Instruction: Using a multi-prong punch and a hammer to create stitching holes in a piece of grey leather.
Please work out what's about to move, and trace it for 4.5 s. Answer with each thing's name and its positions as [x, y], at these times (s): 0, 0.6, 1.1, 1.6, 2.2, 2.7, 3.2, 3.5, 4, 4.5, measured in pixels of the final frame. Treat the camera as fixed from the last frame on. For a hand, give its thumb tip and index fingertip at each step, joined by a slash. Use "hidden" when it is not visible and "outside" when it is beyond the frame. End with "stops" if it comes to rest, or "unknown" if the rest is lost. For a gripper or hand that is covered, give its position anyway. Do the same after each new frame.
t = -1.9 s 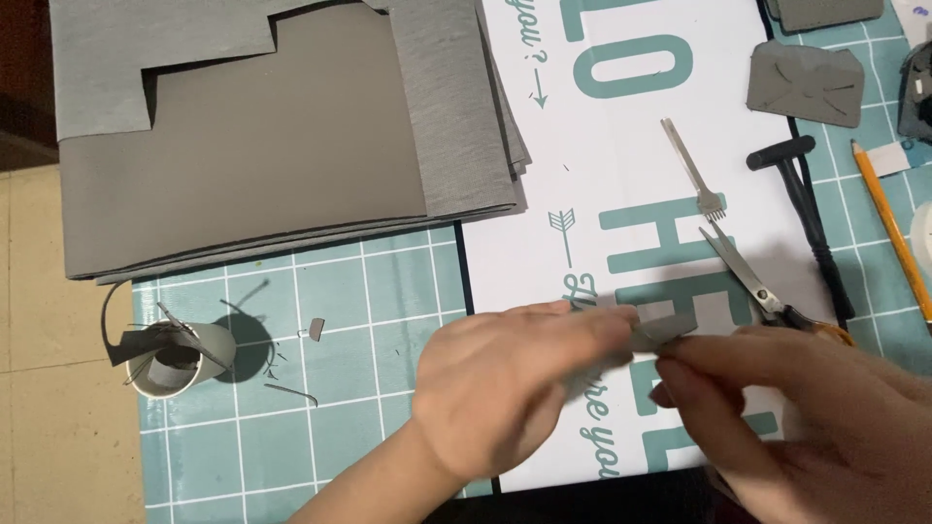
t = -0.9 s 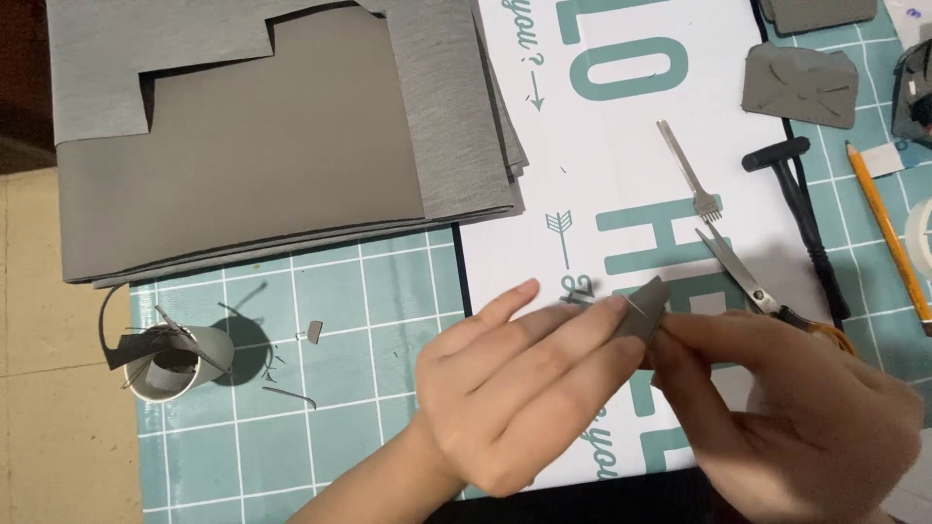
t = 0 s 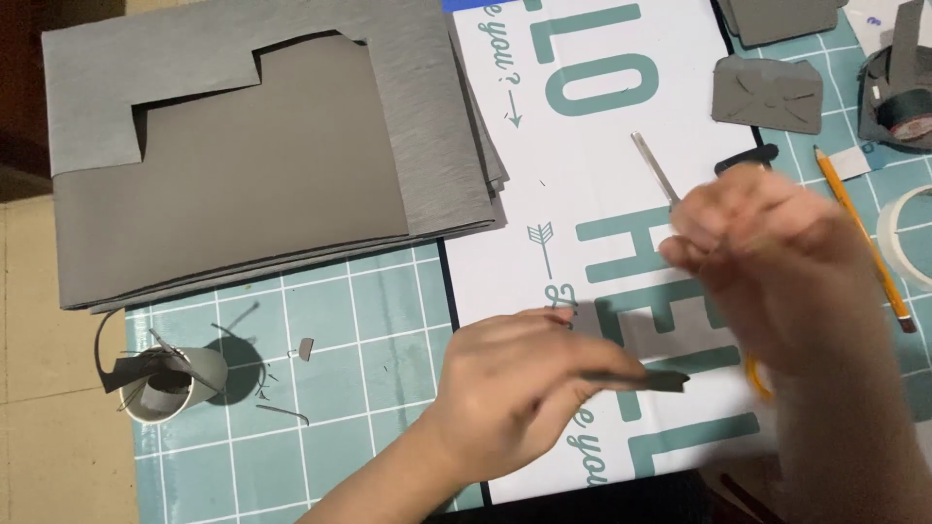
grey leather piece with tabbed strip: [641, 381] [581, 340] [573, 337] [572, 339] [601, 302] [603, 310] [562, 329] [563, 336] [564, 338] [598, 305]
sewing needle: [641, 321] [660, 326] [620, 305] [616, 299] [614, 303] [614, 310] [598, 292] [596, 292] stops
left hand: [598, 357]/[628, 368] [574, 299]/[573, 291] [572, 303]/[575, 293] [572, 302]/[575, 292] [555, 335]/[584, 314] [568, 330]/[589, 312] [556, 287]/[553, 278] [560, 293]/[554, 281] [567, 300]/[564, 281] [584, 331]/[581, 332]
right hand: [708, 240]/[728, 265] [689, 326]/[676, 287] [638, 307]/[652, 303] [642, 304]/[643, 308] [634, 296]/[642, 314] [632, 298]/[637, 313] [613, 293]/[629, 306] [611, 291]/[630, 306] [611, 294]/[636, 304] [618, 295]/[625, 309]

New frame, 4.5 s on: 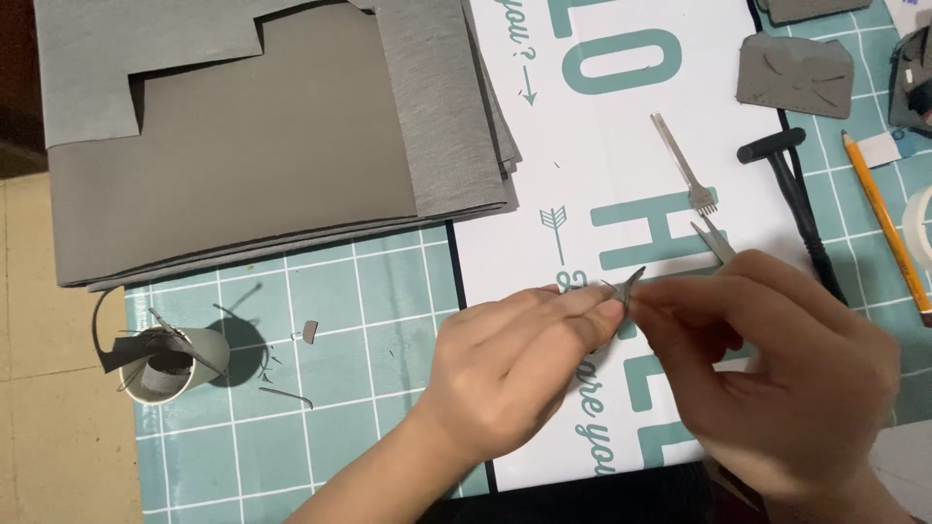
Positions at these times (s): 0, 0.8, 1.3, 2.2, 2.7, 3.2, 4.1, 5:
grey leather piece with tabbed strip: [620, 294] [570, 344] [574, 349] [567, 328] [578, 346] [578, 352] [583, 334] [598, 298]
left hand: [605, 321]/[600, 322] [581, 288]/[568, 272] [587, 291]/[573, 278] [574, 297]/[571, 294] [583, 288]/[559, 279] [590, 292]/[561, 285] [591, 310]/[588, 299] [531, 318]/[580, 305]
right hand: [638, 284]/[646, 298] [628, 292]/[647, 297] [629, 292]/[644, 298] [625, 291]/[633, 293] [640, 295]/[650, 297] [634, 300]/[649, 301] [635, 283]/[633, 293] [624, 303]/[630, 316]

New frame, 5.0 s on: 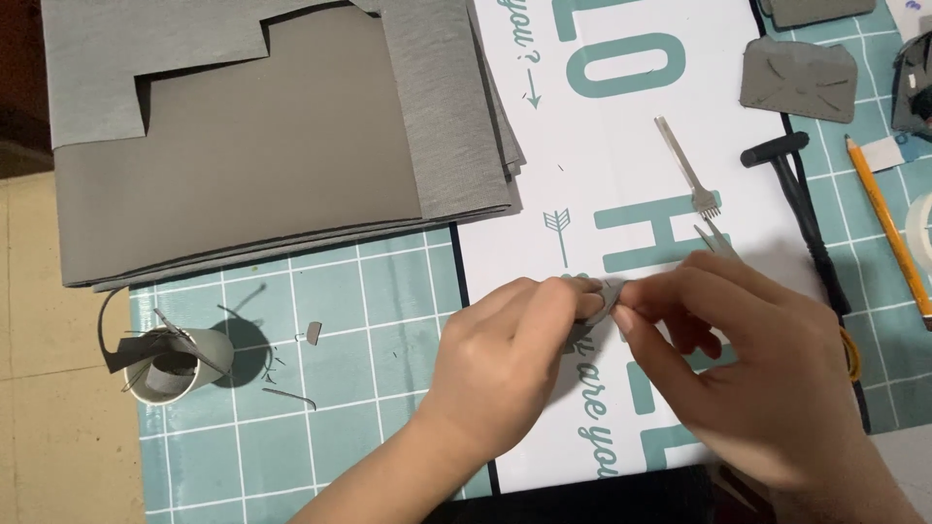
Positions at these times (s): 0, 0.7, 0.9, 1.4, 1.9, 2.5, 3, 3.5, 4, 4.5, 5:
grey leather piece with tabbed strip: [600, 300] [583, 360] [592, 355] [599, 346] [604, 347] [605, 354] [607, 353] [604, 364] [589, 352] [594, 365] [599, 356]
sewing needle: hidden hidden hidden [634, 279] [627, 288] [619, 301] [619, 302] [616, 302] [633, 303] [615, 295] [621, 304]
left hand: [533, 319]/[582, 306] [598, 296]/[564, 291] [601, 302]/[580, 283] [562, 286]/[580, 299] [559, 295]/[583, 295] [567, 300]/[600, 280] [582, 314]/[624, 275] [589, 312]/[620, 262] [547, 272]/[588, 234] [569, 288]/[605, 244] [586, 313]/[629, 266]
right hand: [626, 305]/[632, 318] [641, 328]/[637, 312] [647, 312]/[645, 295] [639, 309]/[640, 296] [660, 313]/[663, 291] [642, 314]/[651, 316] [644, 315]/[657, 317] [641, 318]/[650, 319] [654, 331]/[660, 324] [640, 315]/[648, 311] [640, 310]/[646, 309]

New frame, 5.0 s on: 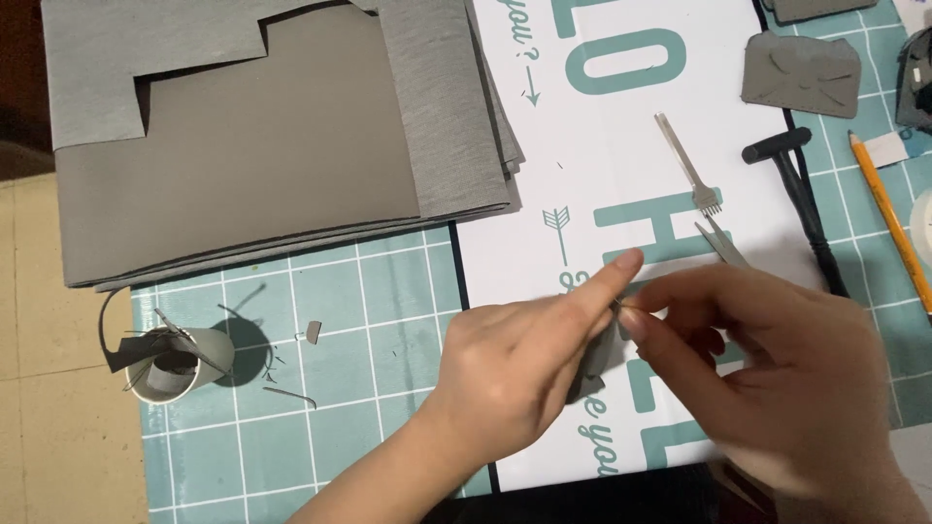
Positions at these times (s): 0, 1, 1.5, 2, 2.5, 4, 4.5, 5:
grey leather piece with tabbed strip: [594, 357] [601, 364] [616, 310] [616, 318] [588, 341] [613, 330] [598, 354] [617, 331]
sewing needle: [617, 304] hidden hidden hidden [692, 271] [612, 292] [624, 291] [638, 318]
left hand: [582, 313]/[624, 266] [595, 312]/[628, 266] [558, 303]/[626, 257] [567, 314]/[614, 275] [564, 265]/[598, 233] [582, 313]/[644, 276] [595, 295]/[624, 252] [602, 315]/[617, 271]
right hand: [636, 310]/[643, 309] [634, 323]/[637, 323] [618, 305]/[620, 315] [617, 324]/[624, 340] [699, 301]/[694, 287] [655, 309]/[663, 332] [645, 306]/[649, 309] [653, 360]/[648, 354]

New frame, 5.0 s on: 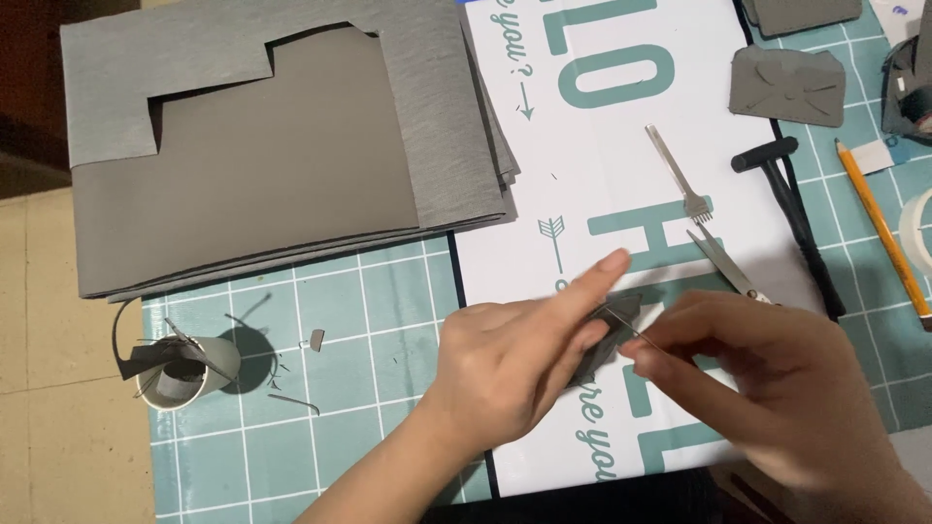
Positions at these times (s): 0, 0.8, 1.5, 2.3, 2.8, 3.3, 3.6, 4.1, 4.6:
grey leather piece with tabbed strip: [603, 335] [633, 353] [639, 358] [591, 358] [591, 359] [601, 329] [585, 325] stops
sewing needle: [622, 322] hidden hidden hidden [615, 250] stops
left hand: [589, 319]/[601, 277] [614, 361]/[607, 361] [638, 361]/[613, 367] [569, 276]/[557, 291] [578, 282]/[561, 293] [559, 321]/[586, 306] [543, 332]/[561, 302] [527, 343]/[532, 292] [550, 357]/[546, 335]
right hand: [641, 363]/[636, 358] [647, 358]/[657, 379] [641, 329]/[648, 349] [619, 254]/[633, 253] [611, 306]/[607, 314] [634, 284]/[627, 296] [599, 290]/[606, 285] [583, 286]/[586, 281] [584, 287]/[593, 262]

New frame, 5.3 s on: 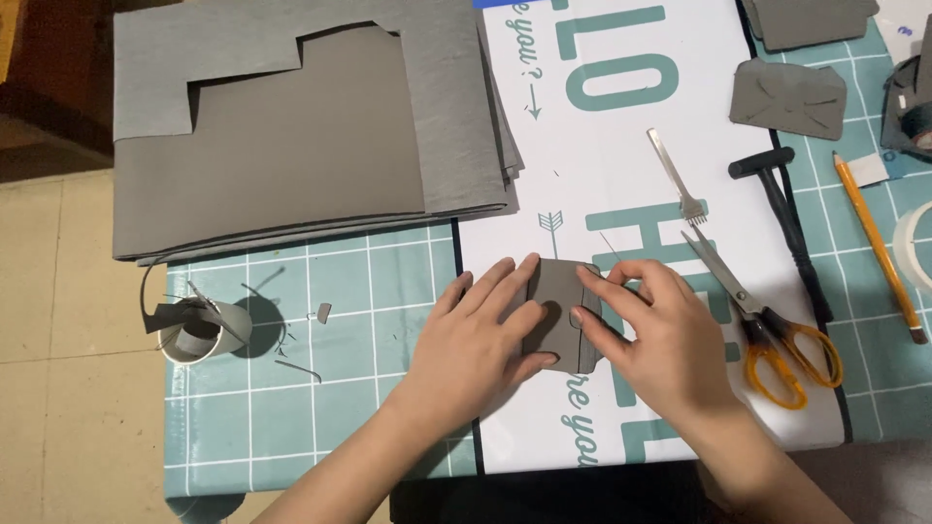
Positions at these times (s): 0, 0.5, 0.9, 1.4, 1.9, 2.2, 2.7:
left hand: [551, 362]/[537, 318] [525, 332]/[539, 289] [522, 344]/[541, 290] [523, 342]/[541, 288] [533, 357]/[540, 288] [531, 359]/[546, 291] [538, 339]/[536, 316]
right hand: [585, 312]/[584, 277] [584, 315]/[584, 279] [576, 342]/[581, 281] [574, 353]/[583, 280] [573, 353]/[579, 276] [569, 349]/[578, 269] [565, 349]/[581, 271]

